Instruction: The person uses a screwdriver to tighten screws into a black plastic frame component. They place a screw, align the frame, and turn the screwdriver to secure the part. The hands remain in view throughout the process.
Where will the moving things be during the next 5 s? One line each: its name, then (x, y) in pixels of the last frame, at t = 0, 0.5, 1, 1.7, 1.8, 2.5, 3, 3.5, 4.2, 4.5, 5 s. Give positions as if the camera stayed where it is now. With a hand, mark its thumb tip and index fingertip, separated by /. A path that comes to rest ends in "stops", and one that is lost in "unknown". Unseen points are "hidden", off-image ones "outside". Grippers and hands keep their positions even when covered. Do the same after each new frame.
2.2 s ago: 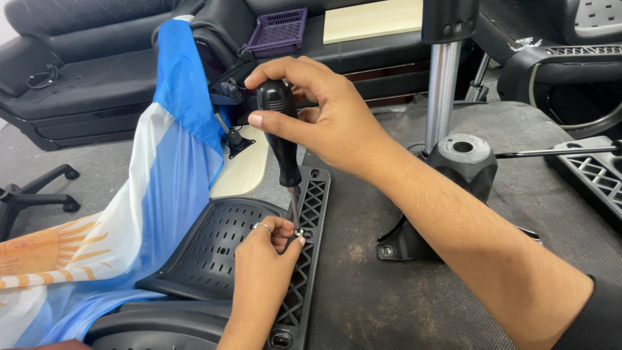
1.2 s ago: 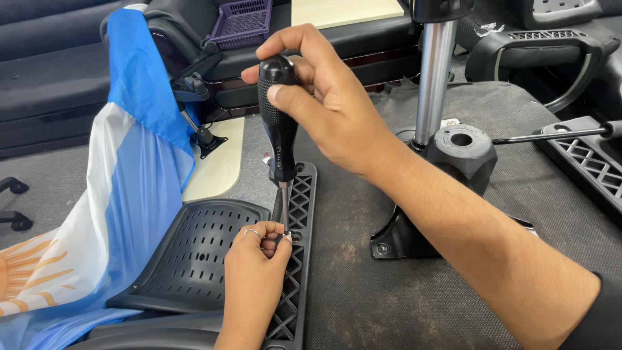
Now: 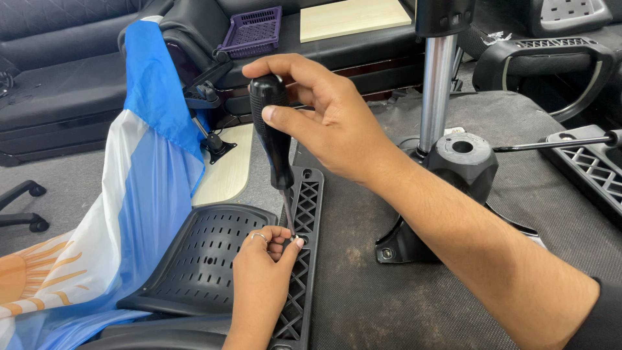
right hand: (261, 117)/(246, 72) (267, 116)/(254, 75) (251, 127)/(259, 80) (243, 132)/(245, 81) (248, 123)/(244, 78) (244, 127)/(238, 80) (249, 126)/(243, 78) (246, 126)/(237, 91) (248, 127)/(238, 80) (237, 141)/(247, 87) (250, 128)/(241, 87)

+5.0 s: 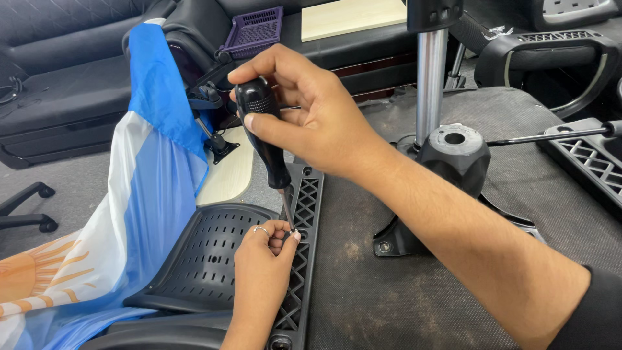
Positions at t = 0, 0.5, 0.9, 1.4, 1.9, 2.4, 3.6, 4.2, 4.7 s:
black-handled screwdriver: (275, 165) (278, 165) (275, 165) (278, 159) (280, 157) (282, 157) (284, 147) (289, 153) (288, 156)
left hand: (297, 236)/(290, 232) (297, 236)/(290, 233) (298, 235)/(288, 232) (297, 235)/(288, 235) (300, 236)/(285, 231) (299, 235)/(286, 233) (295, 239)/(291, 226) (295, 237)/(291, 226) (284, 237)/(290, 226)
right hand: (248, 122)/(239, 83) (250, 128)/(243, 81) (241, 145)/(239, 85) (256, 116)/(247, 69) (257, 112)/(256, 65) (260, 111)/(255, 58) (268, 92)/(273, 43) (268, 99)/(270, 56) (266, 106)/(265, 62)

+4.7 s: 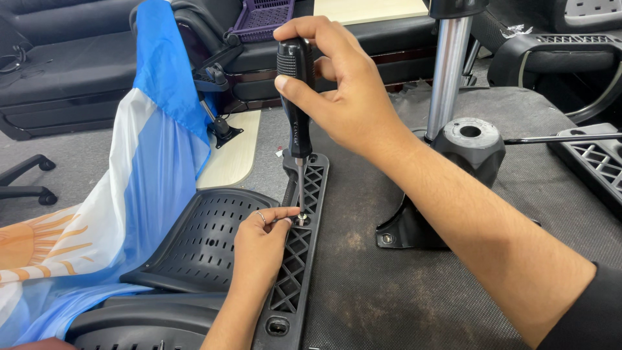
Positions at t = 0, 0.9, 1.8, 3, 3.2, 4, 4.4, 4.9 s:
left hand: (287, 222)/(294, 211) (287, 222)/(296, 213) (286, 221)/(296, 214) (300, 223)/(297, 212) (299, 223)/(296, 211) (306, 223)/(301, 211) stops
right hand: (280, 82)/(282, 36) (288, 86)/(300, 41) (304, 80)/(288, 40) (281, 90)/(271, 47) (296, 87)/(277, 54) (276, 90)/(274, 49) (278, 84)/(265, 45) (271, 86)/(259, 45)

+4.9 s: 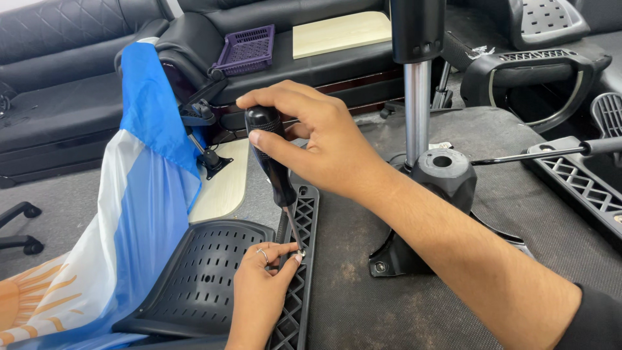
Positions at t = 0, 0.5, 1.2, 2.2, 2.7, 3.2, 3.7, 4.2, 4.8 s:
black-handled screwdriver: (280, 185) (276, 188) (309, 199) (293, 211) (290, 212) (289, 215) (284, 221) (285, 219) (286, 237)
small silver screw: (301, 253) (301, 255) (293, 258) (291, 259) (289, 259) (290, 258) (289, 259) (287, 260) (286, 263)
left hand: (298, 256)/(293, 243) (298, 258)/(299, 242) (291, 262)/(289, 247) (287, 264)/(285, 252) (287, 265)/(284, 253) stops
right hand: (254, 138)/(240, 101) (241, 150)/(235, 106) (301, 152)/(307, 120) (279, 168)/(293, 117) (287, 172)/(287, 120) (275, 180)/(275, 128) (266, 184)/(262, 135) (282, 173)/(273, 121) (276, 193)/(276, 142)

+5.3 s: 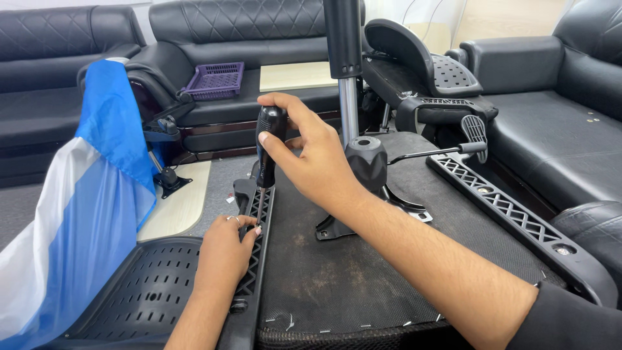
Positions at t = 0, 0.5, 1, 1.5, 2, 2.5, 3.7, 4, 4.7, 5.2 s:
black-handled screwdriver: (266, 172) (269, 174) (272, 180) (262, 176) (268, 173) (337, 198) (336, 264) stops
right hand: (262, 137)/(262, 99) (266, 136)/(259, 106) (264, 142)/(270, 115) (266, 131)/(256, 102) (273, 131)/(264, 89) (294, 114)/(287, 108) (284, 228)/(276, 222) stops

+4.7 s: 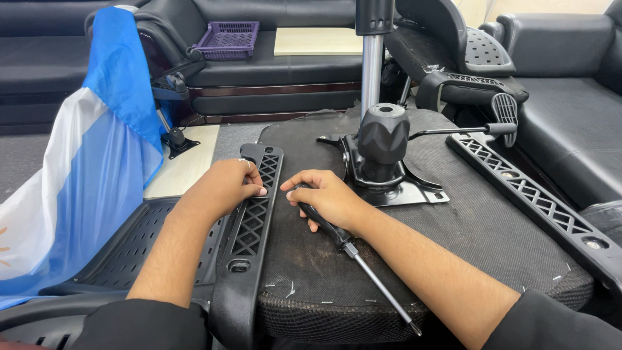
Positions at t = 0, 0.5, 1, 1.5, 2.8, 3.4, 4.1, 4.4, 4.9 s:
black-handled screwdriver: (341, 239) (342, 240) (342, 240) (342, 240) (341, 249) stops
left hand: (262, 192)/(254, 188) (258, 191)/(263, 187) (257, 194)/(264, 187) (261, 192)/(268, 184) (257, 193)/(257, 190) (255, 195)/(255, 188) (254, 196)/(262, 185) stops
right hand: (290, 196)/(282, 192) (292, 198)/(283, 192) (291, 198)/(282, 189) (291, 197)/(284, 181) (279, 226)/(265, 214) stops

